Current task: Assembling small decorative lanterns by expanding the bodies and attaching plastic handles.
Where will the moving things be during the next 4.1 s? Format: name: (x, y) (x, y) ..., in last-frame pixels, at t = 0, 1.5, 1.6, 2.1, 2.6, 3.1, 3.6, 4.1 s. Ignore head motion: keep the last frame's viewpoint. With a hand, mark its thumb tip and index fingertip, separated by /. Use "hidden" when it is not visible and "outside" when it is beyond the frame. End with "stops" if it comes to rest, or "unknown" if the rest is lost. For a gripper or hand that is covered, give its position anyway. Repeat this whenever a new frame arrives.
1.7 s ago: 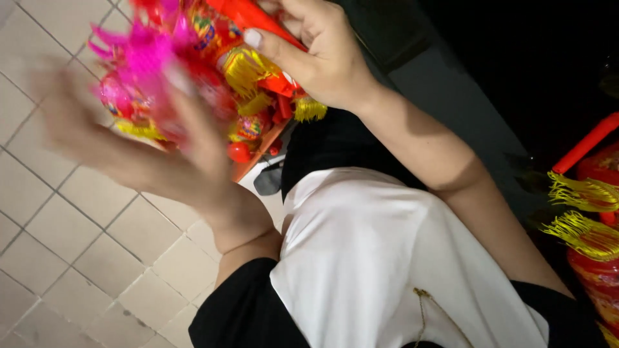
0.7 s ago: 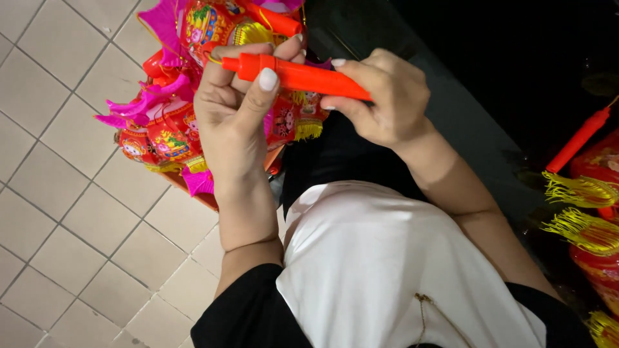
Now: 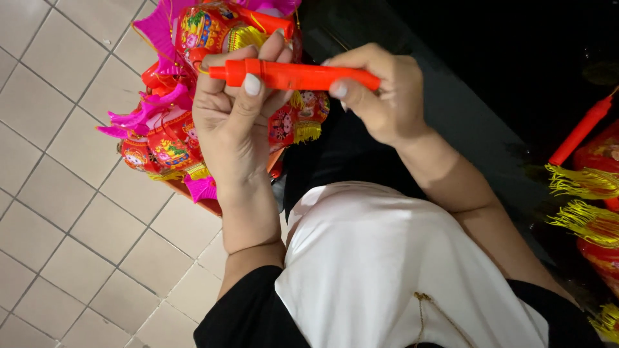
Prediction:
red plastic handle tube: (317, 78) (416, 52) (445, 51) (464, 48) (487, 44) (322, 80) (343, 94) (342, 98)
red plastic handle cap: (233, 72) (273, 43) (287, 41) (300, 48) (280, 52) (272, 66) (295, 79) (302, 79)
blue and white battery: hidden (376, 31) (417, 27) (452, 30) (495, 35) (551, 40) stops
left hand: (257, 78)/(251, 52) (237, 48)/(249, 39) (237, 46)/(259, 32) (246, 47)/(260, 40) (237, 68)/(248, 34) (253, 80)/(254, 49) (281, 93)/(274, 66) (287, 98)/(278, 67)
right hand: (334, 83)/(330, 77) (428, 66)/(426, 47) (455, 64)/(452, 48) unknown

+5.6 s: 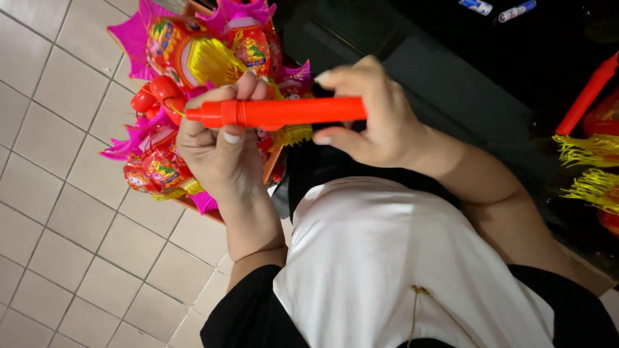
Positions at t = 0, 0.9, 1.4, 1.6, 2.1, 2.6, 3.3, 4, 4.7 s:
red plastic handle tube: (300, 111) (207, 65) (347, 89) stops
red plastic handle cap: (213, 114) (158, 38) (290, 15) (290, 15) hidden hidden hidden hidden hidden
red cylindrical floral lantern with handle: (605, 118) (605, 118) (605, 118) (605, 118) (605, 118) outside outside hidden outside
left hand: (236, 126)/(226, 90) (250, 104)/(217, 92) (304, 80)/(291, 60) (467, 72)/(474, 46) (562, 28)/outside (552, 30)/outside (543, 31)/outside (552, 100)/(615, 25) (568, 5)/outside
right hand: (318, 138)/(329, 78) (240, 108)/(226, 64) (332, 80)/(329, 24) (478, 28)/outside outside (583, 125)/outside outside outside (574, 139)/(578, 133)

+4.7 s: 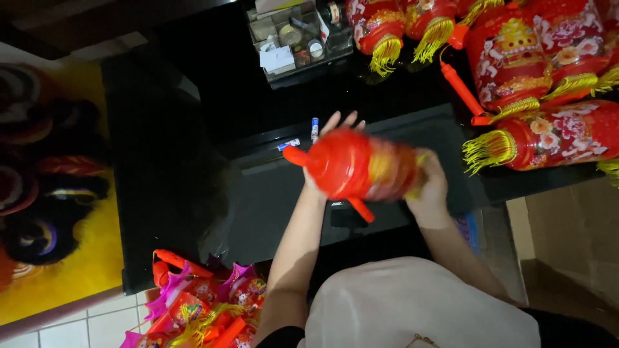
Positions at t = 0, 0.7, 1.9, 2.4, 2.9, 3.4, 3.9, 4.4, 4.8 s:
red cylindrical floral lantern with handle: (366, 167) (381, 153) (391, 141) (378, 153) (378, 162) (374, 161) (375, 166) (384, 155) (381, 158)
left hand: (319, 140)/(337, 111) (328, 133)/(344, 125) (374, 191)/(348, 120) (376, 193)/(340, 123) (375, 192)/(343, 131) (372, 194)/(340, 130) (371, 193)/(347, 139) (381, 196)/(348, 132) (375, 195)/(348, 134)
right hand: (421, 158)/(418, 154) (403, 162)/(389, 133) (398, 187)/(431, 125) (373, 191)/(378, 155) (418, 192)/(400, 137) (384, 157)/(384, 136) (371, 173)/(373, 166) (395, 149)/(396, 142) (386, 153)/(388, 144)

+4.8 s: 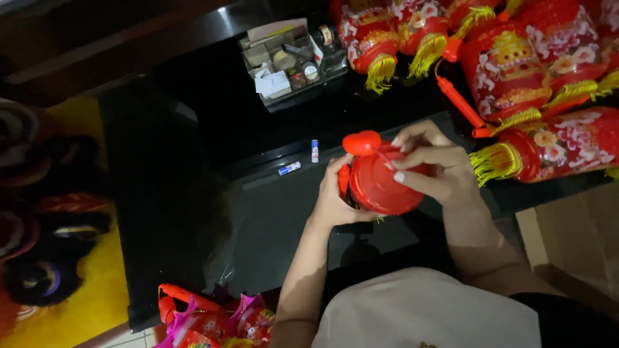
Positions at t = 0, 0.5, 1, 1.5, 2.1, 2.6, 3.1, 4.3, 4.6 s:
red cylindrical floral lantern with handle: (386, 180) (386, 176) (387, 180) (390, 180) (399, 181) (394, 183) (403, 173) (417, 251) (416, 255)
left hand: (382, 216)/(350, 156) (383, 212)/(350, 153) (387, 218)/(354, 153) (385, 216)/(354, 153) (389, 218)/(360, 150) (392, 217)/(362, 149) (376, 197)/(347, 184) (345, 277)/(319, 164) (393, 305)/(411, 203)
right hand: (390, 176)/(392, 166) (395, 167)/(404, 165) (398, 179)/(392, 168) (402, 180)/(398, 172) (420, 177)/(413, 171) (402, 179)/(401, 171) (425, 143)/(417, 127) (484, 231)/(462, 217) (465, 158)/(439, 132)

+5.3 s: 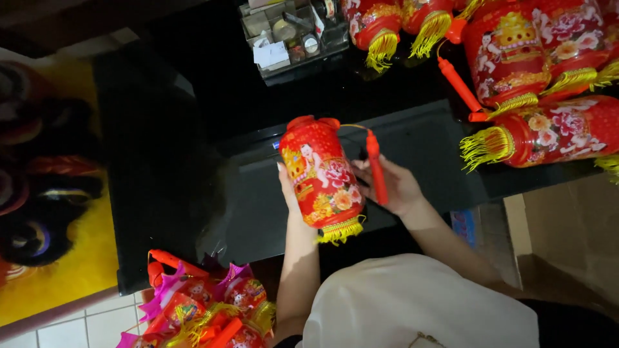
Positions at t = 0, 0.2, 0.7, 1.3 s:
red cylindrical floral lantern with handle: (321, 174) (327, 176) (328, 163) (330, 181)
left hand: (344, 212)/(350, 156) (341, 203)/(346, 154) (337, 195)/(340, 160) (303, 179)/(307, 159)
right hand: (379, 155)/(366, 167) (378, 156)/(366, 163) (392, 146)/(370, 151) (391, 144)/(378, 161)

